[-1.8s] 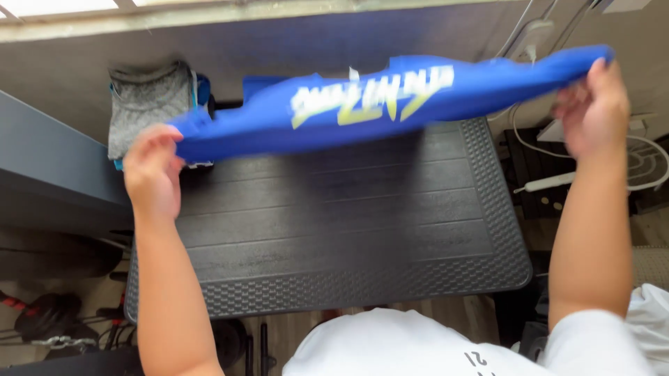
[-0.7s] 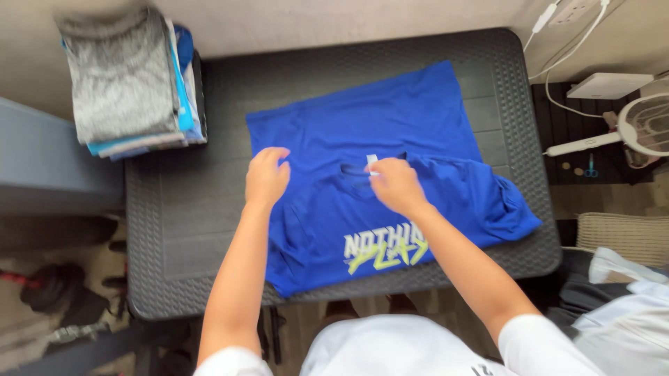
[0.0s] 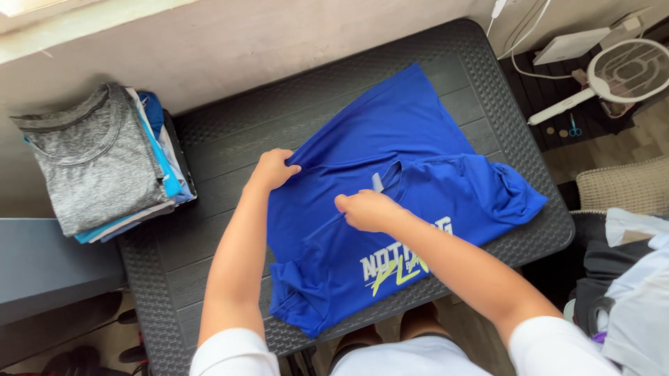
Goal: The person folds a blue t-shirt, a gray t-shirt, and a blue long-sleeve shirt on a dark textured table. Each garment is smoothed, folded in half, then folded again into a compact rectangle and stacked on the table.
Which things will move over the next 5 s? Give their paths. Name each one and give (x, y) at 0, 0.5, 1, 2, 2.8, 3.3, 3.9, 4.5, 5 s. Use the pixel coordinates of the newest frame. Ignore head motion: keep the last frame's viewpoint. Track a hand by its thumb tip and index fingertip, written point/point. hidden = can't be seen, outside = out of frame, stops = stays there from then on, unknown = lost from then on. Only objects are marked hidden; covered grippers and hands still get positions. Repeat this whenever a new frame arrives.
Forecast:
blue t-shirt: (387, 204) (376, 234) (397, 268) (389, 235) (407, 239) (397, 247) (395, 178) (401, 162) (395, 211)
left hand: (297, 169)/(294, 158) (240, 286)/(242, 274) outside/(273, 365) (274, 307)/(267, 309) (183, 327)/(188, 309) (167, 327)/(172, 314) (106, 213)/(86, 203) (191, 286)/(188, 272) (263, 325)/(263, 318)
right hand: (348, 214)/(344, 209) (513, 210)/(505, 207) (542, 249)/(531, 251) (528, 202)/(526, 196) (619, 120)/(615, 115) (596, 166)/(585, 152) (660, 27)/(659, 26) (632, 129)/(633, 121) (559, 208)/(558, 211)

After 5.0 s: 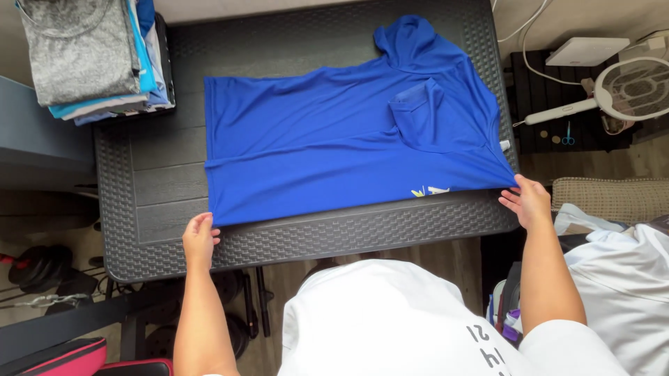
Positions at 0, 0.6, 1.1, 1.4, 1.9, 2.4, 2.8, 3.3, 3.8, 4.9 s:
blue t-shirt: (355, 141) (348, 165) (366, 157) (366, 157) (358, 147) (355, 146) (348, 147) (349, 133) (356, 134) (360, 179)
left hand: (208, 217)/(211, 213) (209, 231)/(203, 222) (229, 180)/(220, 170) (364, 147)/(358, 126) (410, 135)/(405, 128) (405, 197)/(413, 187) (397, 202)/(404, 189) (240, 113)/(241, 95) (230, 97)/(234, 95) (223, 218)/(219, 216)
right hand: (518, 176)/(518, 180) (506, 199)/(523, 187) (388, 203)/(385, 183) (446, 143)/(444, 138) (442, 103)/(444, 100) (481, 178)/(476, 173) (477, 180)/(470, 173) (415, 72)/(394, 57) (421, 53)/(422, 52) (474, 200)/(469, 185)

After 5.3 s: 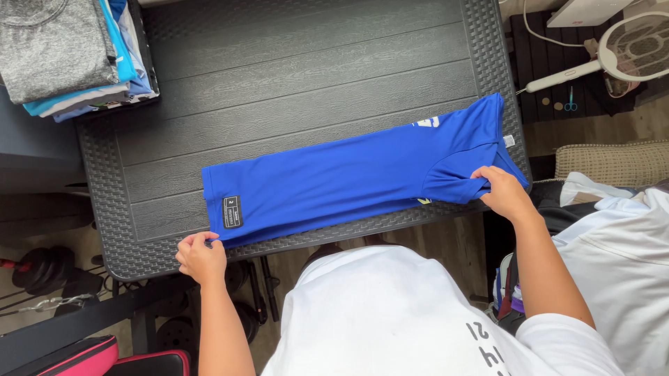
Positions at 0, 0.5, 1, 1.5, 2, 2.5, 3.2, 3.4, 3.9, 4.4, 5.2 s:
blue t-shirt: (361, 180) (365, 175) (362, 174) (357, 170) (357, 168) (362, 161) (369, 164) (360, 163) (364, 169) (371, 174) (392, 159)
left hand: (216, 245)/(217, 240) (333, 202)/(341, 193) (435, 199)/(439, 189) (437, 180)/(439, 171) (417, 151)/(425, 128) (471, 112)/(473, 101) (393, 128)/(391, 111) (363, 156)/(354, 129) (281, 174)/(265, 158) (243, 206)/(218, 206) (327, 194)/(309, 153)
right hand: (480, 194)/(474, 178) (477, 198)/(477, 181) (485, 198)/(482, 182) (490, 170)/(491, 172) (473, 136)/(476, 130) (481, 140)/(486, 124) (510, 95)/(520, 90) (498, 88)/(502, 88) (494, 99)/(505, 88) (366, 168)/(365, 159) (363, 160)/(347, 163)

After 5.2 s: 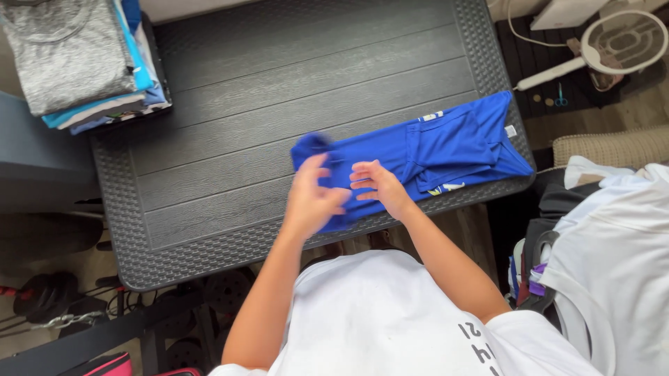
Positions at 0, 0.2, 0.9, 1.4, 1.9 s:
blue t-shirt: (402, 162) (413, 161) (409, 165) (392, 168) (340, 179)
left hand: (343, 198)/(322, 161) (359, 196)/(339, 157) (327, 207)/(318, 173) (309, 195)/(296, 163) (383, 195)/(371, 156)
right hand: (373, 165)/(357, 170) (377, 171)/(374, 162) (406, 159)/(406, 150) (399, 174)/(398, 167) (388, 164)/(376, 169)

